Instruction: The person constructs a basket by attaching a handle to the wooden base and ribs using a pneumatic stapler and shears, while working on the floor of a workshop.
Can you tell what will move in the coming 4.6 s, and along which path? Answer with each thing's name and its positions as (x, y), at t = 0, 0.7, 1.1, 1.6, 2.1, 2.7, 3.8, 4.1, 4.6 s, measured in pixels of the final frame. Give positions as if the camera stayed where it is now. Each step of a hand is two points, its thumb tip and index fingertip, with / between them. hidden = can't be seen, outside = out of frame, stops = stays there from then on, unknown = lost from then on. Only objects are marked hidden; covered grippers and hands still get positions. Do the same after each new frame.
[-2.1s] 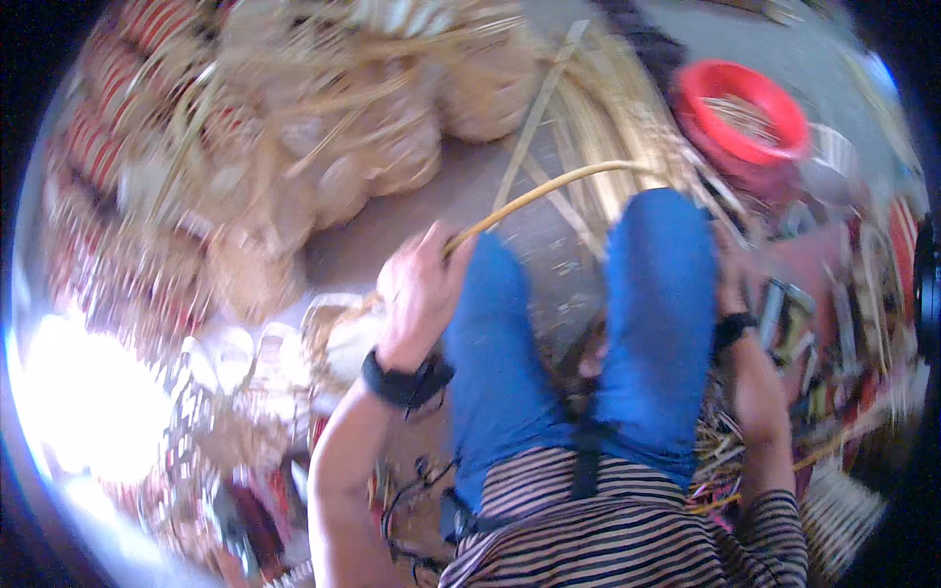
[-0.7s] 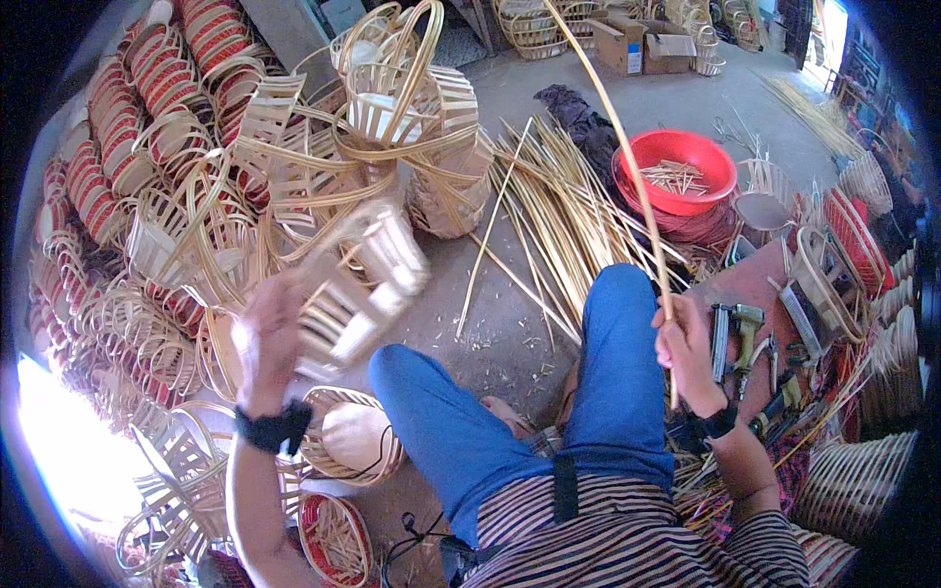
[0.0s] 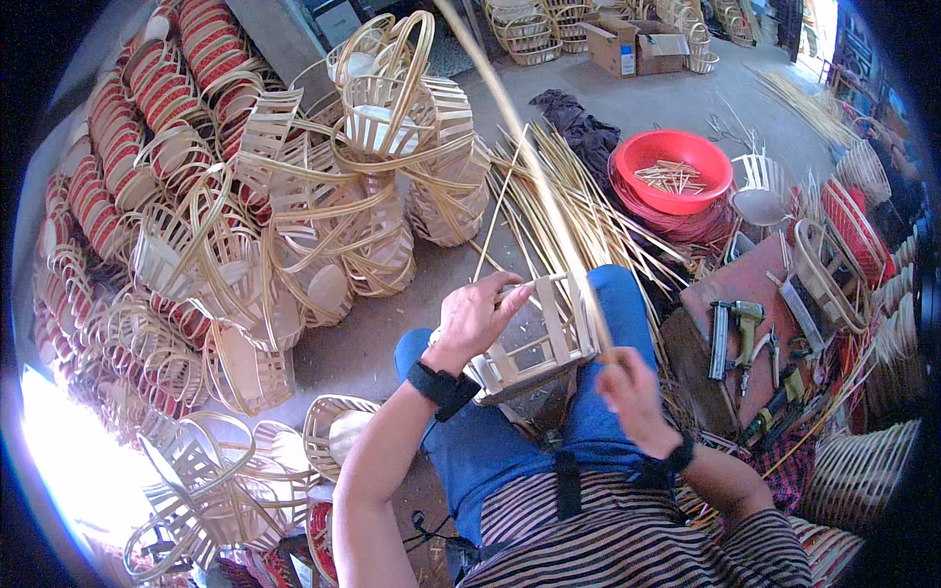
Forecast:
oval slatted basket with wooden base: (529, 338) (533, 351) (538, 366) (541, 365) (547, 364) (551, 367) (538, 367) (535, 367) (529, 366)
long bamboo strip: (532, 169) (524, 94) (459, 34) (416, 18) (450, 36) (500, 55) (467, 84) (490, 84) (497, 100)
finished bamboo basket with handle: (388, 121) (388, 121) (388, 121) (368, 112) (370, 121) (375, 129) (381, 128) (380, 130) (382, 159)
left hand: (536, 280)/(525, 275) (536, 308)/(530, 300) (546, 327)/(539, 313) (551, 328)/(542, 316) (558, 329)/(549, 314) (564, 325)/(556, 312) unknown
right hand: (622, 359)/(615, 356) (651, 220)/(653, 228) (586, 105)/(590, 124) (531, 59)/(534, 80) (588, 119)/(588, 140) (637, 155)/(635, 179) (616, 193)/(605, 197) (617, 201)/(624, 217) (672, 236)/(675, 256)

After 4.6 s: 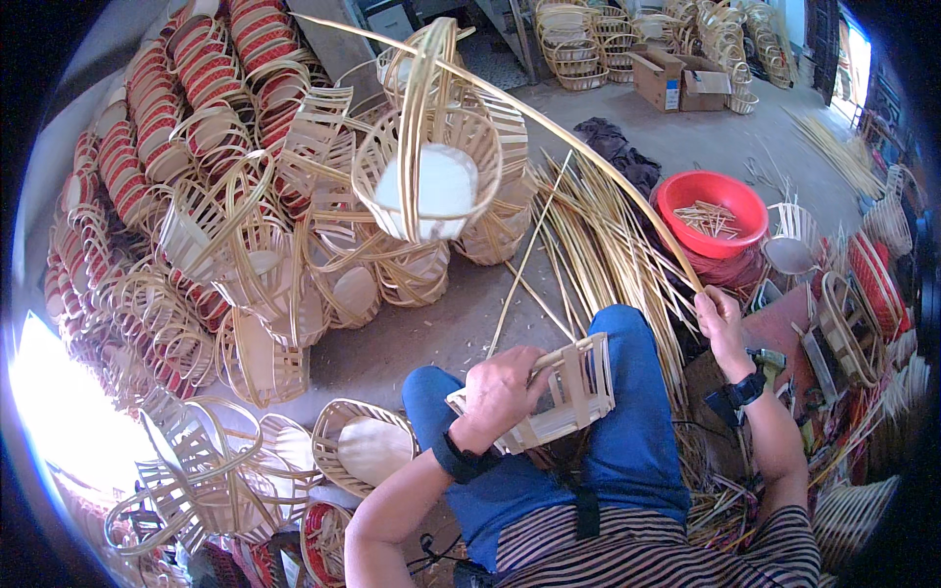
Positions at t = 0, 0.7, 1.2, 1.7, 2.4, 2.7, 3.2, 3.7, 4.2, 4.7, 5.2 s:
oval slatted basket with wooden base: (551, 394) (550, 400) (551, 404) (540, 401) (534, 402) (536, 400) (535, 402) (535, 403) (560, 382) (554, 365) (562, 378)
long bamboo strip: (547, 123) (764, 84) (785, 102) (630, 101) (596, 84) (642, 199) (621, 200) (634, 221) (592, 244) (502, 248) (494, 222)
finished bamboo basket with handle: (426, 169) (738, 263) (760, 219) (582, 153) (541, 123) stops
left hand: (555, 360)/(552, 346) (558, 372)/(555, 353) (559, 411)/(563, 383) (549, 431)/(552, 406) (529, 430)/(533, 407) (529, 430)/(535, 406) (530, 428)/(533, 406) (531, 404)/(532, 386) (568, 326)/(561, 325) (556, 300)/(538, 281) (541, 397)/(547, 306)
right hand: (705, 279)/(704, 299) (878, 177)/(866, 181) (825, 118)/(831, 131) (679, 111)/(676, 118) (638, 137)/(636, 141) (696, 277)/(690, 263) (635, 235)/(634, 226) (659, 250)/(653, 245) (654, 420)/(646, 397) (576, 443)/(572, 453) (640, 426)/(638, 418)

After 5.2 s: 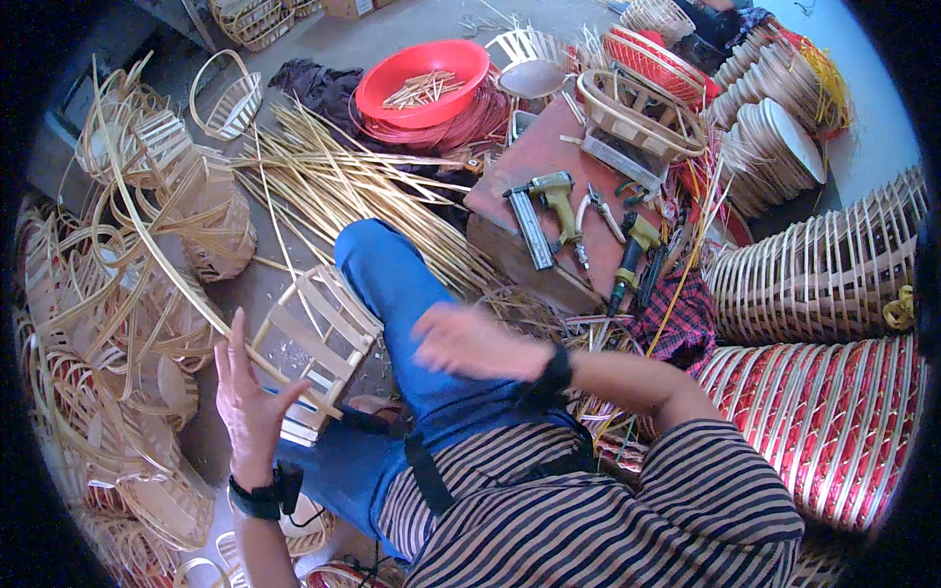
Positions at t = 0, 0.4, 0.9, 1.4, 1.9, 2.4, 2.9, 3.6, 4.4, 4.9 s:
oval slatted basket with wooden base: (313, 350) (331, 353) (330, 344) (330, 350) (326, 357) (327, 357) (329, 366) (352, 387) (334, 406) (306, 439)
long bamboo strip: (165, 265) (225, 286) (237, 284) (242, 284) (243, 293) (238, 292) (223, 284) (251, 273) (149, 323) (166, 379)
olive-yellow and black pneumatic stapler: (635, 257) (651, 228) (659, 206) (470, 347) (426, 383) (408, 393) (411, 337) (373, 359) (649, 230) (650, 245)
left hand: (314, 377)/(250, 299) (346, 370)/(276, 292) (343, 333)/(268, 267) (351, 334)/(272, 266) (353, 340)/(271, 278) (348, 334)/(268, 277) (344, 336)/(242, 289) (364, 355)/(281, 304) (186, 346)/(160, 310) (82, 305)/(126, 271)
right hand: (438, 337)/(436, 328) (623, 237)/(625, 232) (650, 222)/(648, 211) (512, 364)/(489, 339) (474, 391)/(452, 375) (463, 390)/(428, 366) (465, 346)/(440, 314) (432, 357)/(405, 328) (608, 249)/(619, 228) (497, 262)/(472, 208)

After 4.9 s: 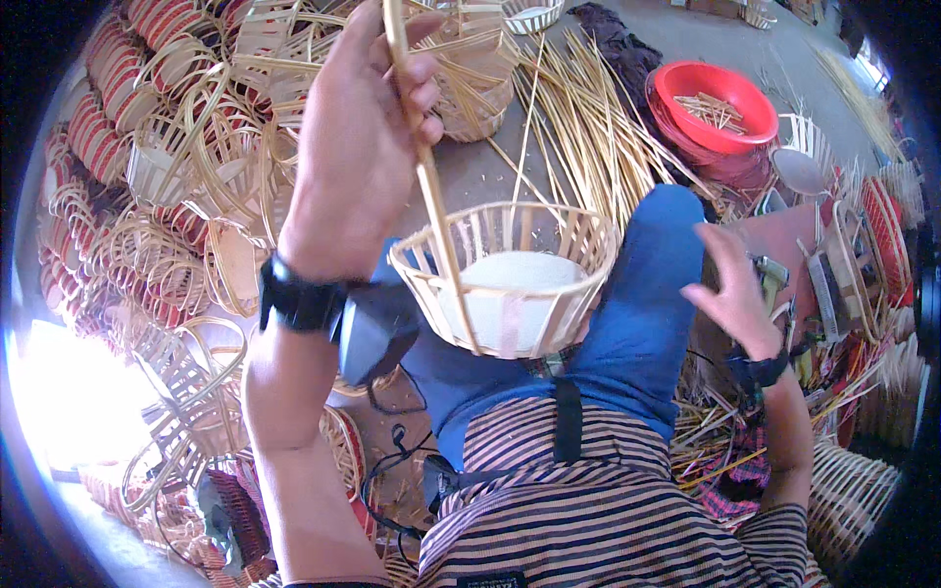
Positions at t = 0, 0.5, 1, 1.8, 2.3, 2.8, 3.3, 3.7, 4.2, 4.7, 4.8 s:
oval slatted basket with wooden base: (507, 282) (522, 268) (531, 273) (532, 262) (575, 252) (573, 252) (574, 264) (526, 245) (548, 229) (546, 261) (558, 259)
long bamboo strip: (415, 132) (224, 189) (245, 115) (467, 139) (579, 80) (628, 38) (409, 73) (444, 100) (401, 64) (504, 144) (497, 131)
left hand: (387, 8)/(453, 25) (283, 210)/(326, 236) (305, 183)/(357, 223) (328, 200)/(337, 239) (423, 143)/(415, 119) (676, 51)/(646, 46) (697, 92)/(733, 65) (676, 208)/(665, 200) (630, 216)/(631, 217) (549, 225)/(546, 187) (551, 251)/(539, 159)
right hand: (704, 282)/(718, 227) (589, 313)/(575, 283) unknown

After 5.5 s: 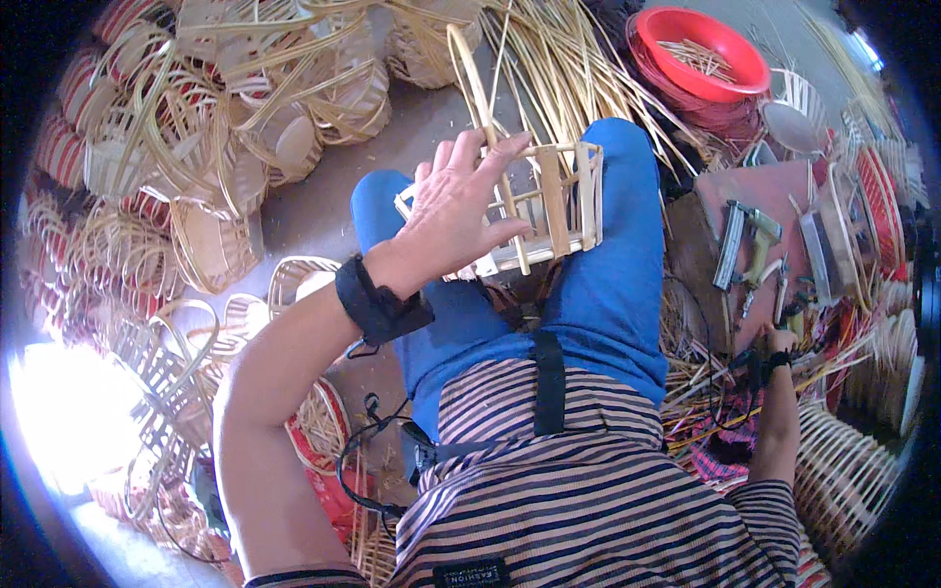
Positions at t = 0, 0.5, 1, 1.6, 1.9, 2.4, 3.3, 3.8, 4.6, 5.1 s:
oval slatted basket with wooden base: (522, 209) (530, 202) (539, 202) (538, 202) (531, 221) (523, 232) (486, 197) (480, 202) stops
long bamboo strip: (470, 76) (482, 64) (490, 71) (490, 74) (469, 66) (477, 56) (425, 0) (412, 4) outside outside
olive-yellow and black pneumatic stapler: (790, 320) (782, 284) (629, 288) (617, 294) (648, 233) (604, 220) (784, 296) hidden hidden hidden
left hand: (527, 215)/(536, 125) (535, 201)/(546, 114) (550, 204)/(550, 114) (544, 203)/(546, 106) (549, 211)/(466, 94) (550, 228)/(495, 119) (566, 200)/(552, 164) (591, 187)/(597, 161) outside outside
right hand: (766, 307)/(772, 313) (777, 294)/(774, 292) (636, 325)/(633, 296) (630, 328)/(623, 295) (651, 281)/(646, 244) (626, 262)/(618, 222) (781, 286)/(787, 282) (772, 206)/(780, 197) outside outside

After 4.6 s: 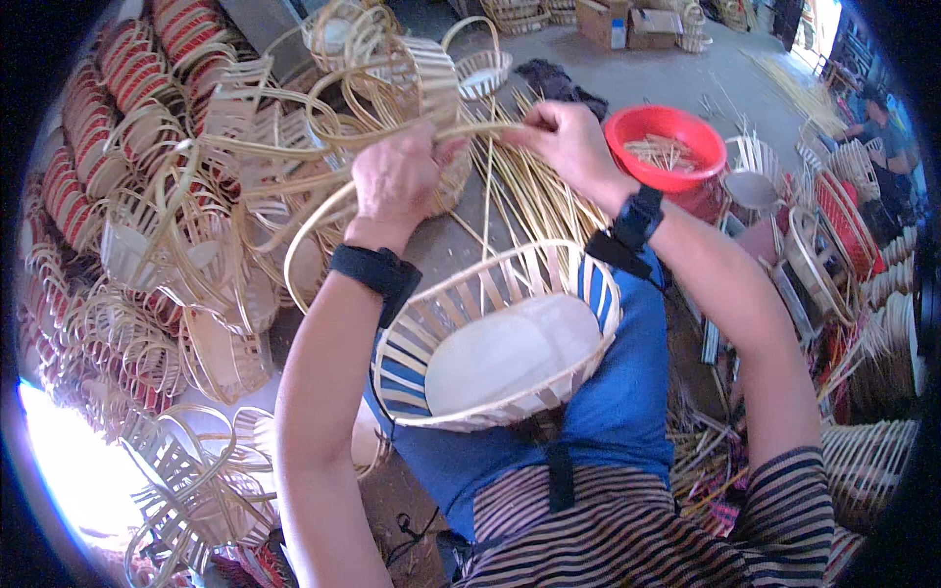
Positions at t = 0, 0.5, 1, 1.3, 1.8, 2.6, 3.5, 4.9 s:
oval slatted basket with wooden base: (497, 338) (494, 335) (508, 334) (533, 335) (524, 352) (464, 287) (475, 365) (448, 385)
long bamboo strip: (463, 131) (481, 101) (452, 95) (513, 83) (506, 99) (481, 80) (451, 181) (451, 189)
left hand: (471, 127)/(441, 129) (467, 111)/(430, 123) (320, 216)/(318, 207) (383, 274)/(416, 299) (366, 294)/(392, 323) (344, 285)/(327, 270) (388, 356)/(390, 358) (372, 385)/(371, 397)
right hand: (513, 121)/(534, 123) (559, 107)/(564, 116) (604, 118)/(619, 84) (438, 211)/(380, 156) (378, 262)/(373, 219) (622, 177)/(615, 184) (628, 304)/(636, 288) (663, 256)/(668, 247)

